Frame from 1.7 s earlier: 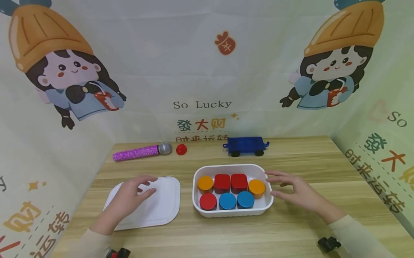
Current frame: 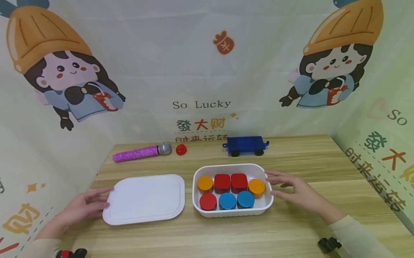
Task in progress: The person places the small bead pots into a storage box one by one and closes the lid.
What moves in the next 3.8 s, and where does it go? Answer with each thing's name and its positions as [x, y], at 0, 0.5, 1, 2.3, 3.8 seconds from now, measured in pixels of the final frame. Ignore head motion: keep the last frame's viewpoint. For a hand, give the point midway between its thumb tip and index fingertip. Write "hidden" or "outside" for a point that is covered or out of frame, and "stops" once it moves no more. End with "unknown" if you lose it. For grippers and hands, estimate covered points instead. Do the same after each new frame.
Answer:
white plastic box lid: [145, 199] [143, 188] [158, 171] [222, 181] [230, 171]
left hand: [115, 190] [111, 179] [122, 166] [179, 171] [182, 169]
right hand: [258, 181] [258, 181] [258, 182] [257, 176] [266, 169]

